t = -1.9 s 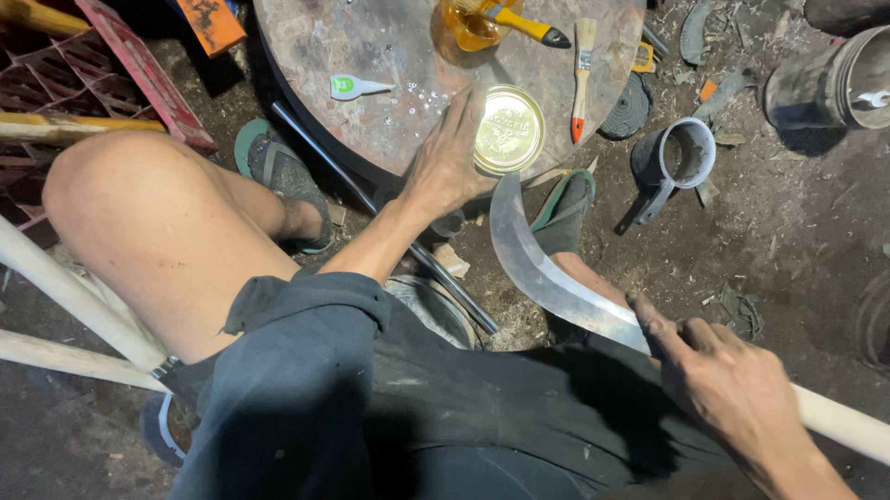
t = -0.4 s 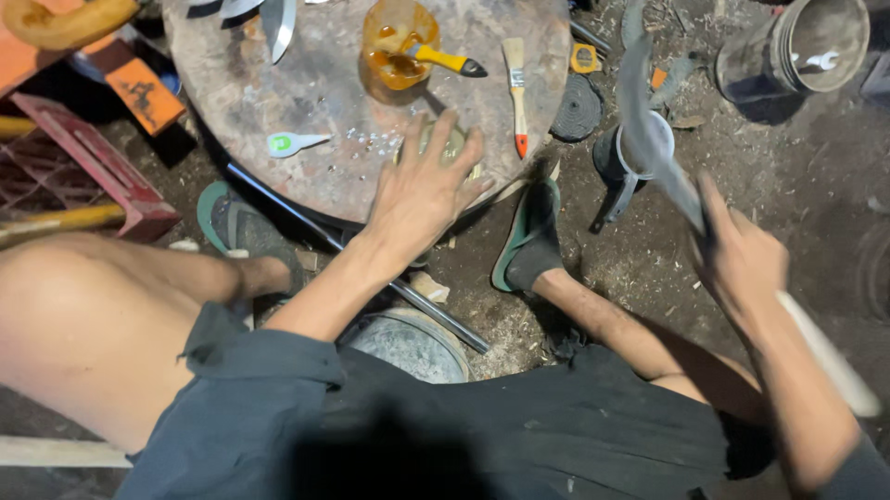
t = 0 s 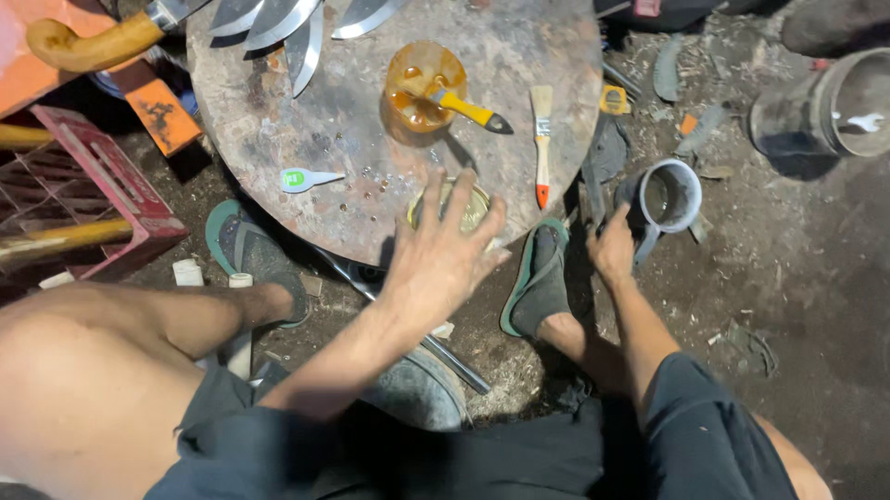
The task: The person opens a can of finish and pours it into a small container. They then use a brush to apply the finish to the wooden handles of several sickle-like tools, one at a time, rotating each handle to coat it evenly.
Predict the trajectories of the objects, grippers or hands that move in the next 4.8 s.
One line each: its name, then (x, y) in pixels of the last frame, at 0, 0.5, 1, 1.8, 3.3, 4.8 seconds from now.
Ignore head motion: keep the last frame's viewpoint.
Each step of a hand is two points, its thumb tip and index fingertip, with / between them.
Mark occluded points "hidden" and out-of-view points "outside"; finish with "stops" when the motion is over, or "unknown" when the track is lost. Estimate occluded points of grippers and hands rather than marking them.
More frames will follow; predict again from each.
gold-rimmed tin can of finish: (446, 215) (468, 225) (468, 225) (458, 227) (386, 130) (355, 58)
round metal can lid: (448, 207) (461, 209) (398, 218) (332, 232) (362, 225) (362, 225)
sickle with pale bare wooden handle: (601, 229) (572, 246) (563, 259) stops
left hand: (503, 255)/(499, 201) (497, 247)/(484, 178) (392, 188)/(412, 147) (319, 191)/(331, 185) (430, 188)/(329, 85) (361, 128)/(351, 3)
right hand: (588, 223)/(632, 193) (558, 227)/(574, 197) (484, 292)/(510, 186) (449, 283)/(501, 177) (502, 183)/(545, 117) (492, 192)/(531, 135)

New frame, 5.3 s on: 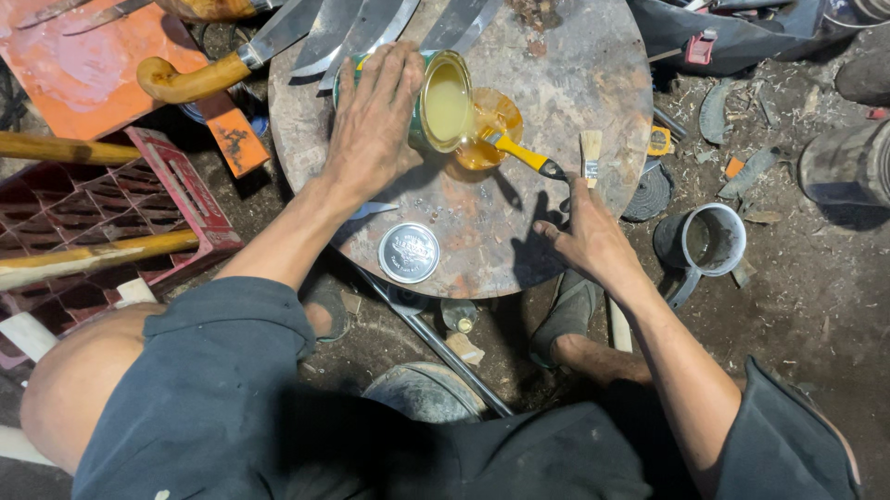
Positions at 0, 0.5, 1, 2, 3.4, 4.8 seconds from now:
gold-rimmed tin can of finish: (414, 101) (423, 97) (438, 103) (540, 254) (555, 265) (538, 250)
round metal can lid: (409, 253) (409, 253) (409, 253) (409, 253) (582, 253) (546, 246)
left hand: (416, 161)/(419, 54) (431, 155)/(402, 45) (459, 160)/(393, 51) (552, 297)/(522, 213) (585, 301)/(582, 207) (553, 292)/(519, 202)
right hand: (536, 230)/(576, 177) (537, 231)/(575, 180) (542, 254)/(555, 222) (530, 290)/(557, 224) (574, 305)/(617, 219) (522, 290)/(561, 212)

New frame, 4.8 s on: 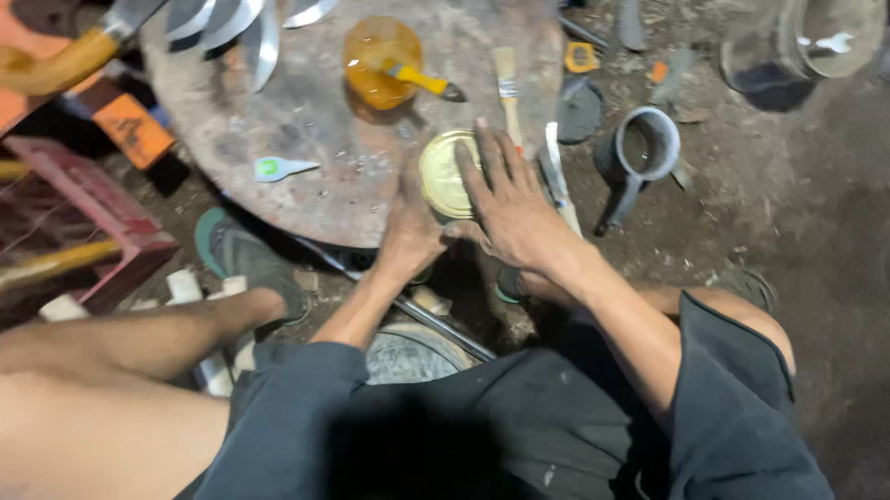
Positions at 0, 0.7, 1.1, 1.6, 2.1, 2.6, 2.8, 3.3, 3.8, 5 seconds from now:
gold-rimmed tin can of finish: (453, 181) (478, 274) (477, 281) (475, 288) (473, 295) stops
round metal can lid: (456, 172) (487, 271) (483, 277) (482, 288) (480, 298) stops
amber bottle with green label: hidden (567, 392) (631, 345) (750, 258) (401, 127) (341, 92) (327, 81) (366, 167) (367, 217) (319, 150)
small white bottle cap: hidden (574, 416) hidden hidden hidden hidden (342, 17) (353, 131) (360, 204) hidden
left hand: (482, 222)/(421, 135) (485, 308)/(489, 251) (489, 285)/(486, 248) (541, 286)/(557, 248) (401, 171)/(406, 40) (345, 145)/(321, 34) (328, 135)/(289, 17) (361, 206)/(356, 119) (361, 232)/(368, 155) (314, 117)/(346, 126)
right hand: (450, 227)/(466, 136) (648, 369)/(671, 346) (533, 409)/(540, 396) (733, 291)/(747, 277) (425, 63)/(468, 59) (344, 10)/(373, 26) (317, 20)/(386, 34) (377, 100)/(416, 121) (336, 223)/(371, 171) (417, 100)/(447, 111)

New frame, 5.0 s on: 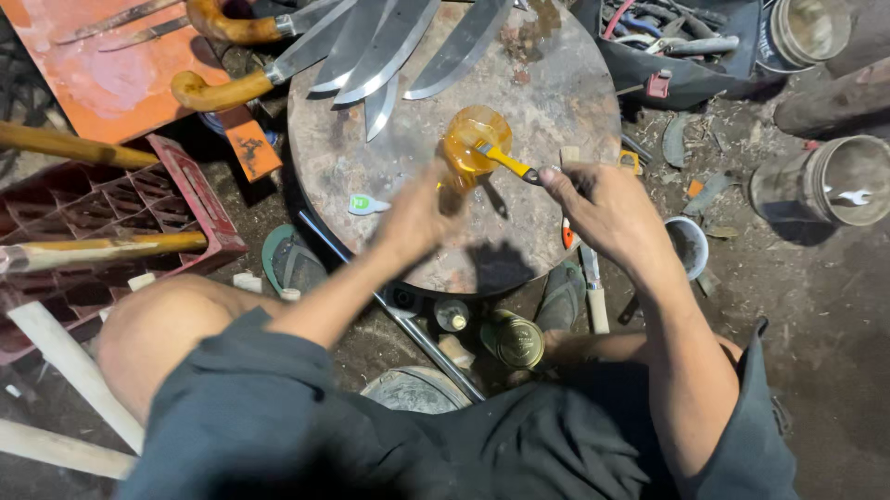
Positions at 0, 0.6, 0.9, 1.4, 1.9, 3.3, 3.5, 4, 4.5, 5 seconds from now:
amber bottle with green label: (442, 194) (394, 141) (389, 139) (391, 137) (391, 134) (400, 140) (431, 178) (471, 230) (468, 231) (477, 238)
small white bottle cap: hidden hidden hidden hidden hidden (560, 141) (533, 145) (489, 221) (476, 222) (484, 225)
left hand: (453, 171)/(464, 181) (431, 163)/(427, 119) (419, 157)/(424, 113) (414, 163)/(423, 114) (415, 156)/(424, 109) (425, 154)/(431, 102) (460, 190)/(444, 130) (475, 257)/(467, 192) (468, 259)/(458, 197) (479, 260)/(472, 202)
right hand: (546, 178)/(557, 189) (568, 151)/(577, 154) (566, 148)/(578, 160) (566, 150)/(585, 168) (562, 150)/(577, 159) (559, 144)/(556, 157) (540, 149)/(520, 169) (497, 223)/(502, 248) (482, 214)/(489, 205) (479, 221)/(477, 207)

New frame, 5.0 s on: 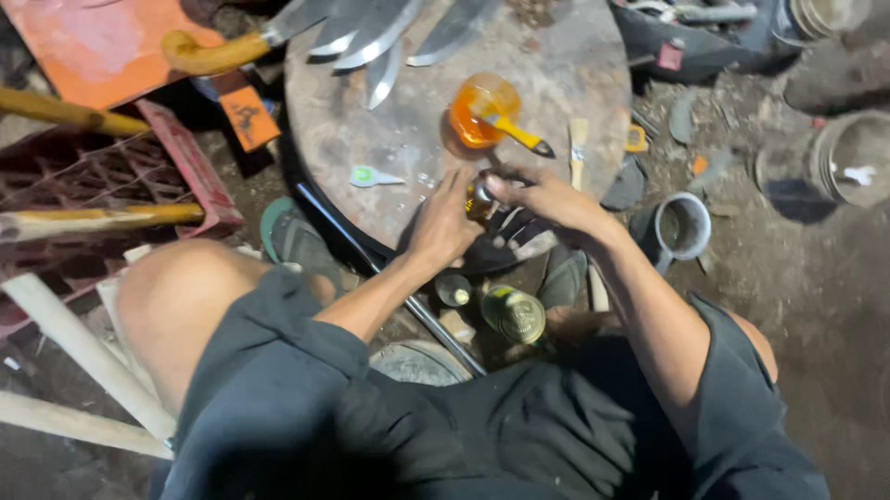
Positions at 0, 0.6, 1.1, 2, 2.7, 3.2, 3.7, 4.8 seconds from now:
amber bottle with green label: (478, 201) (565, 292) (540, 266) (535, 274) stops
small white bottle cap: (488, 186) (585, 290) (555, 260) (553, 275) stops
yellow-handled paintbrush: (515, 132) (515, 132) (515, 132) (515, 132) (498, 107) (498, 121) (494, 115) (490, 129)
left hand: (481, 225)/(474, 163) (566, 310)/(580, 274) (549, 274)/(546, 248) (448, 148)/(431, 110) (415, 106)/(415, 80) (412, 102)/(412, 75) (405, 96)/(408, 73) (187, 192)/(187, 161)
right hand: (483, 182)/(480, 169) (845, 352)/(845, 310) (570, 335)/(564, 316) (743, 324)/(748, 269) (501, 109)/(509, 100) (495, 116)/(499, 107) (500, 116)/(496, 111) (490, 125)/(494, 113)

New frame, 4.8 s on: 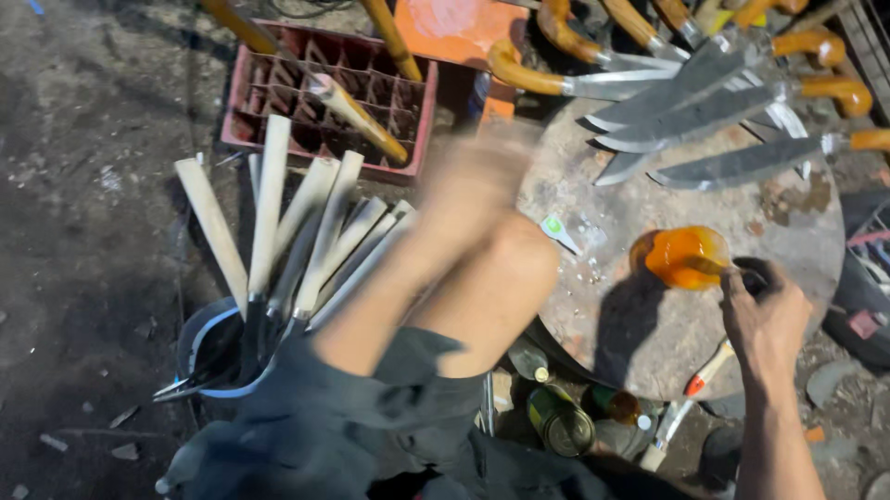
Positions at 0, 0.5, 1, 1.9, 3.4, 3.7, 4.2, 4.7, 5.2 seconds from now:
yellow-handled paintbrush: (726, 271) (727, 262) (760, 276) (764, 287) (758, 283) (816, 286) (862, 284) outside (885, 291)
sickle with partly varnished wooden handle: (338, 100) (338, 100) (439, 112) (795, 153) (808, 153) (816, 152) (806, 148) (813, 153) (823, 167)
left hand: (505, 168)/(523, 150) (277, 95)/(295, 68) unknown
right hand: (732, 269)/(738, 261) (724, 265)/(728, 263) (760, 268)/(753, 269) (767, 284)/(764, 285) (768, 286)/(760, 288) (833, 300)/(824, 297) (882, 320)/(864, 309) outside outside

